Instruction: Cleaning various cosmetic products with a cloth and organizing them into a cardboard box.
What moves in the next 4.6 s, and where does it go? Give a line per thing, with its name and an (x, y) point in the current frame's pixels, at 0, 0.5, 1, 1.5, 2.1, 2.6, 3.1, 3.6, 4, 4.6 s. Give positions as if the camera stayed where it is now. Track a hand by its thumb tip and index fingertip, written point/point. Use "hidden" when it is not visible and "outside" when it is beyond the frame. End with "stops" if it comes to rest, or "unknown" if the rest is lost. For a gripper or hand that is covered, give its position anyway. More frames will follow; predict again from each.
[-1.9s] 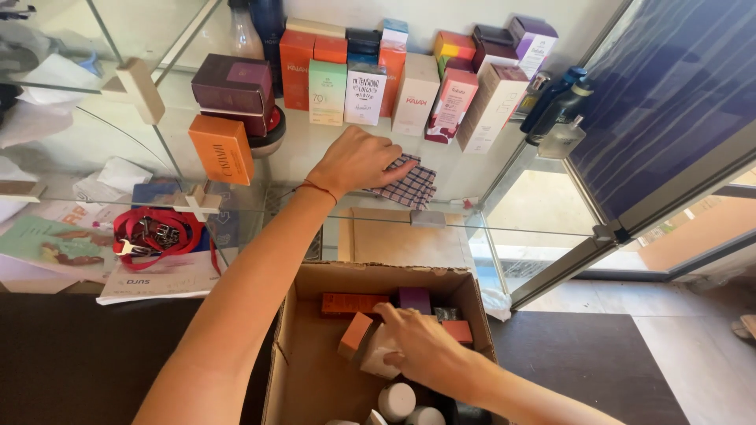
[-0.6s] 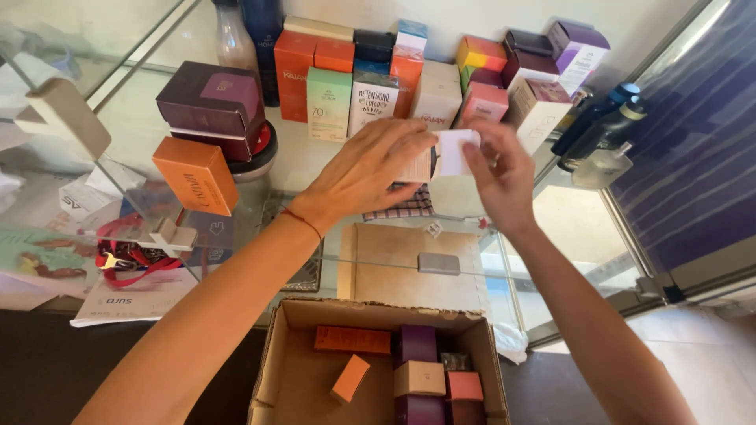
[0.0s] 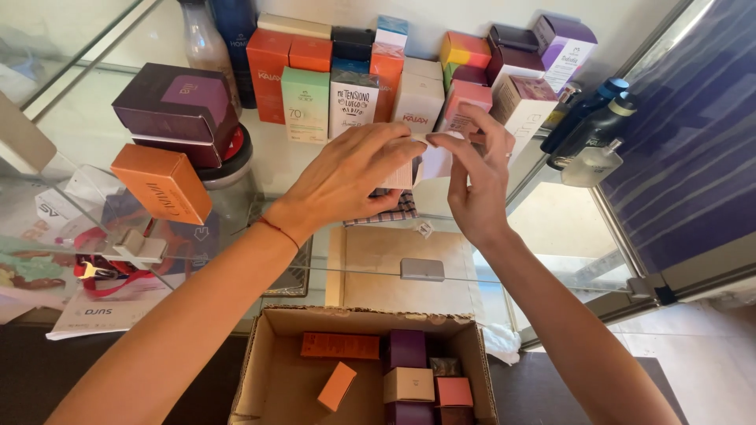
cream Humor perfume carton: (398, 169) (394, 165) (399, 182) (387, 155) (303, 127) stops
clear pink perfume bottle: hidden hidden hidden (451, 140) (435, 162) (378, 126) (415, 119) (409, 134) (421, 141) (432, 142)
checked cloth: (385, 209) (385, 209) (385, 209) (385, 209) (385, 209) (369, 211) (506, 164) (438, 131) (462, 137) (480, 134)
left hand: (401, 181)/(418, 151) (398, 177)/(421, 134) (396, 188)/(427, 158) (401, 168)/(412, 120) (409, 165)/(394, 116) (387, 143)/(381, 90) (436, 154)/(417, 88) (418, 159)/(419, 105) (450, 162)/(418, 122) (446, 152)/(450, 106)
right hand: (465, 148)/(431, 138) (447, 161)/(434, 169) (403, 181)/(413, 156) (505, 152)/(502, 128) (478, 149)/(473, 141) (357, 238)/(348, 205) (515, 182)/(533, 170) (448, 152)/(434, 118) (455, 148)/(455, 124) (480, 131)/(479, 124)

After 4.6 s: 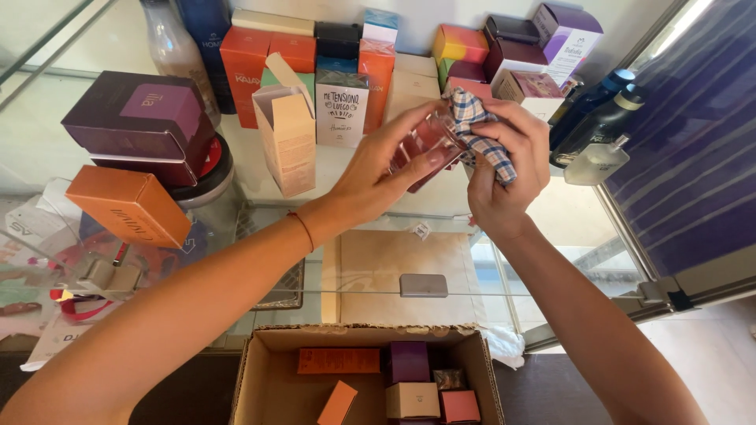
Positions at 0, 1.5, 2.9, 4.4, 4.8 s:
clear pink perfume bottle: (428, 148) (424, 129) (432, 136) (429, 115) (413, 142)
checked cloth: (480, 137) (467, 152) (484, 151) (415, 161) (458, 129)
left hand: (444, 159)/(446, 108) (436, 150)/(429, 97) (420, 120)/(456, 109) (411, 97)/(429, 98) (412, 107)/(431, 111)
right hand: (481, 135)/(478, 127) (458, 145)/(447, 134) (481, 145)/(470, 129) (417, 198)/(387, 174) (448, 167)/(425, 130)

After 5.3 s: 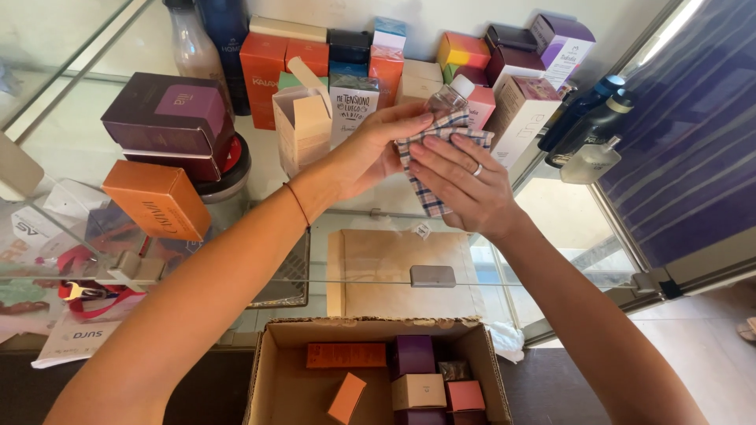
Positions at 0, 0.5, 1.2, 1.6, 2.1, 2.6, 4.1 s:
cream Humor perfume carton: (304, 135) (304, 135) (304, 135) (304, 135) (304, 135) (304, 135) (358, 131)
clear pink perfume bottle: (438, 113) (426, 120) (427, 149) (431, 123) (428, 119) (418, 102) (453, 174)
checked cloth: (437, 157) (467, 135) (466, 134) (436, 158) (430, 166) (438, 193) (419, 217)
left hand: (432, 114)/(447, 105) (416, 99)/(436, 96) (420, 111)/(440, 109) (407, 98)/(435, 102) (422, 109)/(431, 98) (410, 94)/(422, 62) (369, 164)/(349, 108)
right hand: (440, 196)/(410, 168) (469, 163)/(440, 132) (413, 171)/(446, 111) (410, 181)/(402, 150) (413, 190)/(397, 176) (423, 217)/(409, 194) (424, 196)/(490, 150)

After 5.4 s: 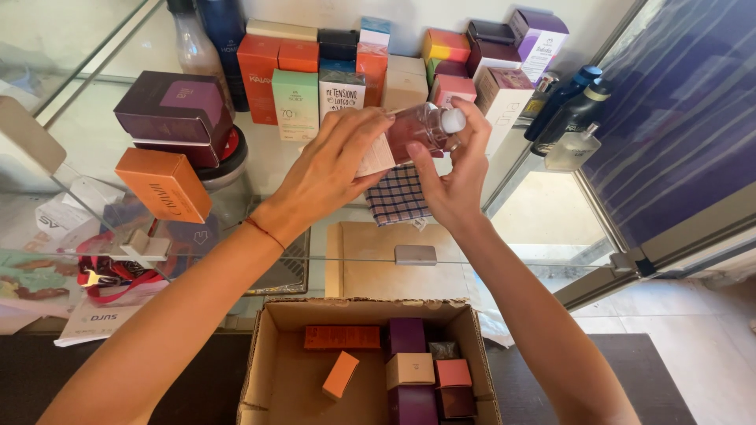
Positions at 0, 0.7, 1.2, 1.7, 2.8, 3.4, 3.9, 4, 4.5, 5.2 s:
cream Humor perfume carton: (369, 153) (369, 153) (372, 157) (366, 151) (384, 172) (381, 162) (374, 135) (373, 135) (356, 121) (356, 166)
checked cloth: (399, 195) (399, 195) (399, 195) (399, 195) (401, 132) (392, 184) (369, 171) (371, 178) (379, 198) (384, 150)
left hand: (392, 162)/(398, 115) (390, 164)/(391, 118) (393, 162)/(397, 142) (392, 156)/(383, 127) (402, 191)/(368, 115) (382, 185)/(385, 133) (339, 110)/(369, 106) (362, 123)/(371, 106) (334, 93)/(354, 99) (354, 118)/(390, 130)
right hand: (416, 145)/(460, 104) (428, 142)/(415, 116) (402, 150)/(408, 128) (378, 183)/(373, 152) (394, 150)/(385, 127) (393, 188)/(378, 157) (386, 182)/(356, 162) (384, 187)/(356, 172) (386, 212)/(360, 206) (393, 176)/(369, 140)

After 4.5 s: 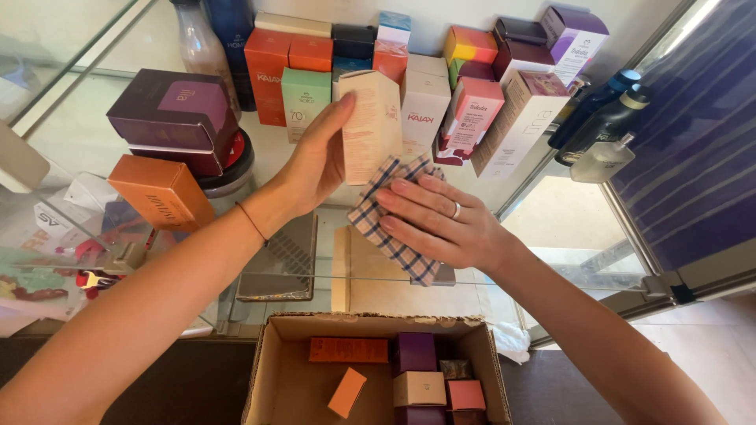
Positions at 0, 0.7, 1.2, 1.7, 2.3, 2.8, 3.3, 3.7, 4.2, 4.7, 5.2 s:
cream Humor perfume carton: (371, 128) (369, 175) (371, 139) (377, 169) (384, 138) (384, 132) (396, 133) (453, 7) (452, 7) (442, 15) (437, 17)
checked cloth: (398, 218) (404, 164) (375, 216) (415, 159) (396, 209) (418, 217) stops
left hand: (349, 98)/(369, 103) (369, 125)/(407, 136) (352, 98)/(403, 126) (390, 156)/(404, 127) (399, 179)/(371, 91) (402, 168)/(365, 98) (415, 163)/(377, 90) (392, 136)/(358, 81) (385, 134)/(361, 85) (382, 135)/(364, 88) (376, 136)/(361, 89)
right hand: (404, 231)/(375, 224) (411, 191)/(385, 150) (382, 234)/(350, 219) (426, 181)/(407, 136) (417, 155)/(374, 157) (447, 162)/(442, 138) (401, 148)/(409, 88) (469, 8)/outside outside outside (448, 6)/outside

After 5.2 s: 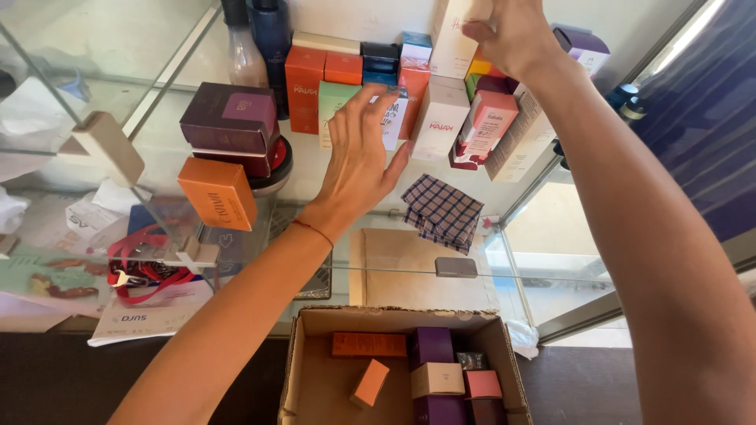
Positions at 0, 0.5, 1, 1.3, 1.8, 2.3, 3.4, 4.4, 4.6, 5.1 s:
cream Humor perfume carton: (457, 33) (463, 51) stops
cream cosmetic carton: (437, 380) (437, 380) (426, 374) (433, 374) (473, 188) (422, 166) (417, 169) (422, 161) stops
left hand: (407, 139)/(397, 98) (415, 159)/(431, 131) (407, 152)/(416, 122) (410, 153)/(418, 124) (412, 172)/(401, 113) (440, 186)/(440, 138) (426, 185)/(439, 143) (430, 179)/(435, 156) (434, 180)/(433, 155) (434, 179)/(437, 143)
right hand: (468, 24)/outside (486, 285)/(474, 254) (435, 391)/(428, 350) (434, 390)/(426, 343) (496, 190)/(523, 149) (422, 159)/(425, 133) (426, 172)/(428, 135) (469, 155)/(436, 150) (465, 160)/(444, 161) (430, 164)/(434, 163)

